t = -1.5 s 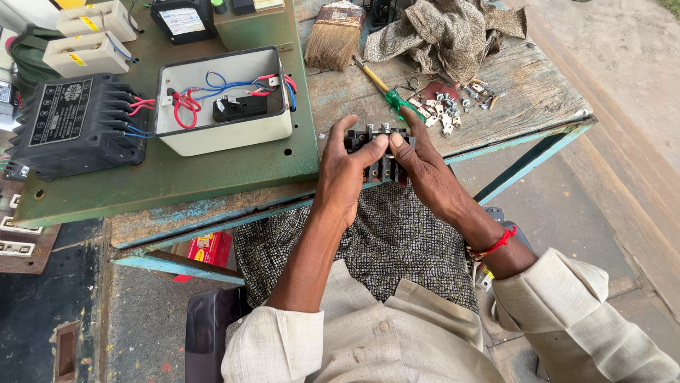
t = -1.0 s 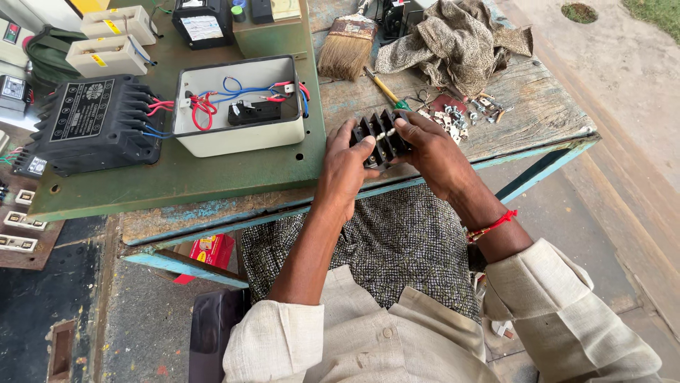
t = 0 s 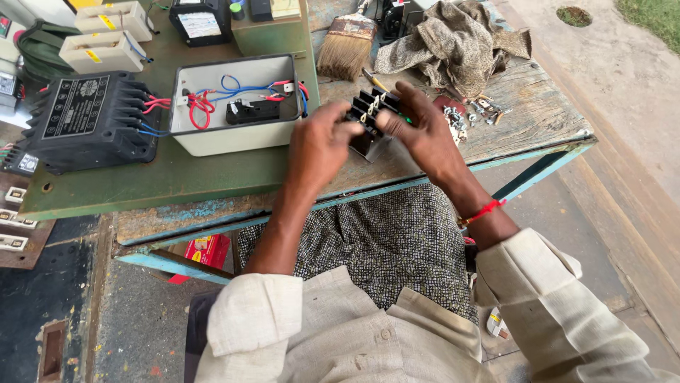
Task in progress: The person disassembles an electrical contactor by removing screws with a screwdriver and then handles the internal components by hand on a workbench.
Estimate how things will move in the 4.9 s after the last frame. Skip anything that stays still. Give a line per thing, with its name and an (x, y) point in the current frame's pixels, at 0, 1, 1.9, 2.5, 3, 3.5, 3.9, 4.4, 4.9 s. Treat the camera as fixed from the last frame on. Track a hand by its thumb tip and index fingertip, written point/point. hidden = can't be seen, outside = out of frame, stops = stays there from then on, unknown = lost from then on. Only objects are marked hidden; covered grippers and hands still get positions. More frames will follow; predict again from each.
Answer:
black contactor block: (374, 118) (374, 116) (348, 122) (353, 107) (363, 100) (368, 90) stops
green-handled screwdriver: (377, 83) (377, 83) (377, 83) (377, 83) (377, 83) (377, 83) (400, 121) (398, 97) (398, 93)
left hand: (348, 126)/(347, 103) (339, 143)/(346, 111) (362, 168)/(341, 98) (366, 161)/(348, 96) (366, 154)/(359, 90) (389, 146)/(360, 83) (381, 148)/(367, 83) (374, 144)/(365, 83) (374, 144)/(368, 84)
right hand: (379, 121)/(400, 81) (399, 111)/(381, 92) (364, 167)/(356, 108) (432, 125)/(429, 116) (432, 135)/(429, 123) (415, 137)/(425, 123) (412, 136)/(422, 122) (417, 105)/(422, 93) (453, 122)/(453, 120)

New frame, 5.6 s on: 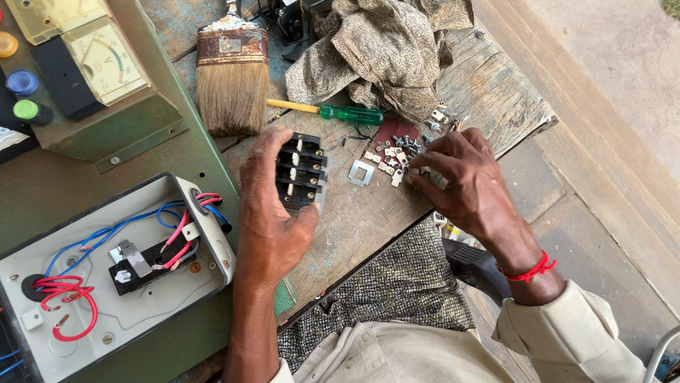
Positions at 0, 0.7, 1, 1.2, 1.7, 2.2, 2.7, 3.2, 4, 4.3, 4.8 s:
black contactor block: (299, 171) (301, 179) (298, 180) (301, 181) (281, 176) stops
beige woven rag: (377, 53) (377, 53) (377, 53) (377, 53) (377, 53) (377, 53) (374, 34) (380, 36) (375, 68) stops
small pinkish sandpaper piece: hidden hidden hidden hidden hidden hidden hidden (298, 78) (291, 64) (289, 59) (338, 233)
left hand: (311, 203)/(284, 132) (306, 211)/(285, 134) (310, 211)/(288, 142) (316, 215)/(293, 151) (376, 237)/(371, 210) (330, 205)/(285, 154) (322, 203)/(287, 149) (323, 200)/(288, 148) (317, 203)/(288, 147) (310, 206)/(278, 144) (296, 194)/(273, 136)
right hand: (412, 182)/(415, 169) (403, 174)/(404, 161) (399, 178)/(399, 160) (400, 172)/(400, 158) (366, 211)/(357, 188) (360, 207)/(351, 187) (345, 75)/(321, 61) (413, 41)/(396, 45) (311, 86)/(293, 73) (295, 59)/(293, 57) (335, 224)/(338, 219)

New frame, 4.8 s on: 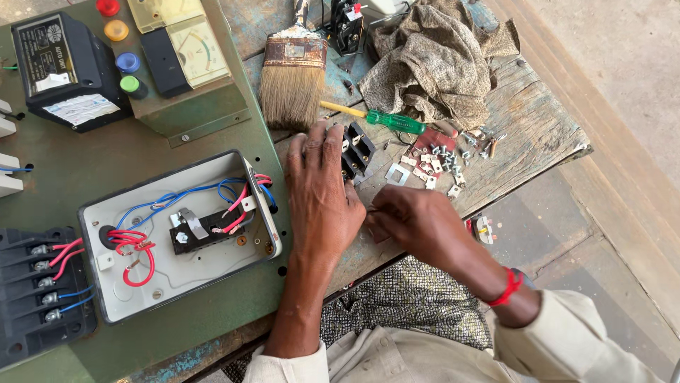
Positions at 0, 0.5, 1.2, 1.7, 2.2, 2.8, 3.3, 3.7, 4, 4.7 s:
small pinkish sandpaper piece: (377, 227) (383, 217) (382, 213) (378, 215) (376, 214) (372, 212) (373, 211) (373, 206) hidden hidden
small metal contact plate: hidden (414, 187) (418, 203) (414, 210) (397, 209) (380, 219) (379, 223) hidden hidden hidden
left hand: (345, 184)/(336, 127) (376, 234)/(366, 203) (387, 236)/(365, 197) (373, 242)/(363, 202) (378, 237)/(358, 199) (373, 240)/(362, 202) (370, 241)/(360, 206) (367, 238)/(363, 206) (367, 240)/(359, 204) (366, 238)/(358, 203)
right hand: (377, 218)/(379, 214) (414, 190)/(409, 179) (435, 203)/(418, 211) (424, 214)/(411, 218) (403, 219)/(403, 205) (388, 226)/(386, 211) (390, 227)/(388, 215) (379, 239)/(374, 219) (377, 230)/(369, 209) (376, 224)/(371, 212)

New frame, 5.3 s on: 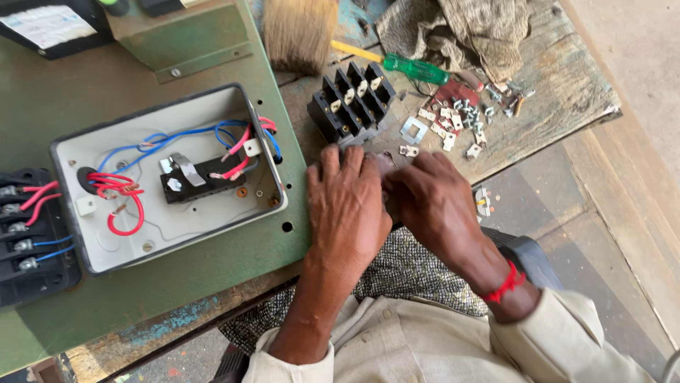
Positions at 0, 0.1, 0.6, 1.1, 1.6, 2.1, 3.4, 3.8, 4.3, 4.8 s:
right hand: (386, 187)/(387, 176) (386, 183)/(389, 173) (388, 192)/(389, 181) (387, 180)/(385, 167) (389, 192)/(388, 182) (383, 182)/(382, 170) (387, 202)/(388, 187) (385, 185)/(387, 175) (391, 190)/(392, 181) (392, 199)/(388, 183)

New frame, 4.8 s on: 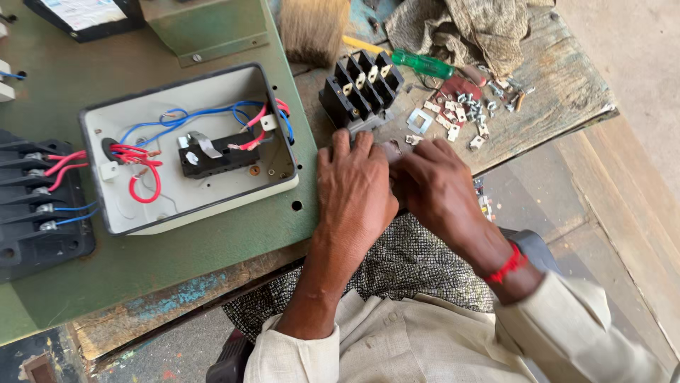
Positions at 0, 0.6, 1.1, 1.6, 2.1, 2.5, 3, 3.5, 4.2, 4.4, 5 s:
small pinkish sandpaper piece: (390, 152) (389, 156) (389, 153) (390, 151) (393, 155) (398, 166) (392, 152) (391, 157) (429, 144) (422, 149) (429, 133)
small metal contact plate: hidden hidden hidden hidden (392, 183) (403, 160) (391, 171) (370, 154) (381, 153) (396, 164) (399, 159)
left hand: (378, 183)/(374, 157) (380, 187)/(376, 157) (384, 187)/(374, 156) (381, 184)/(380, 150) (381, 185)/(383, 150) (388, 174)/(386, 138) (387, 165)/(391, 157) (357, 152)/(360, 146) (369, 160)/(379, 141) (385, 162)/(390, 151) (395, 159)/(402, 157)
right hand: (396, 181)/(392, 165) (396, 179)/(395, 169) (391, 160)/(390, 150) (394, 178)/(394, 167) (400, 188)/(398, 167) (410, 165)/(406, 153) (406, 170)/(392, 161) (397, 178)/(409, 157) (419, 158)/(425, 137) (411, 162)/(405, 147) (431, 135)/(419, 147)

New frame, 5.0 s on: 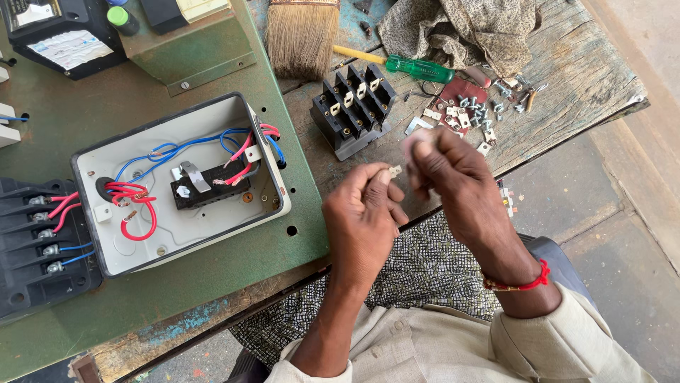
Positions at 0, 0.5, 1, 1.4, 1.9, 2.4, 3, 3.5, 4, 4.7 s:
small pinkish sandpaper piece: (420, 146) (398, 153) (403, 150) (405, 165) (410, 159) (429, 157) (419, 172) (421, 174) (431, 141) (405, 149)
left hand: (388, 173)/(397, 170) (387, 174)/(395, 177) (388, 174)/(396, 181) (388, 168)/(396, 176) (391, 172)/(398, 177) (384, 169)/(393, 174) (395, 180)/(397, 192) (385, 168)/(398, 180) (387, 165)/(390, 175) (387, 168)/(387, 178)
right hand: (423, 147)/(413, 159) (391, 158)/(408, 162) (398, 154)/(415, 166) (400, 159)/(412, 170) (401, 150)/(413, 165) (418, 157)/(435, 144) (398, 173)/(397, 162) (402, 176)/(400, 167) (423, 154)/(424, 128) (396, 150)/(410, 155)

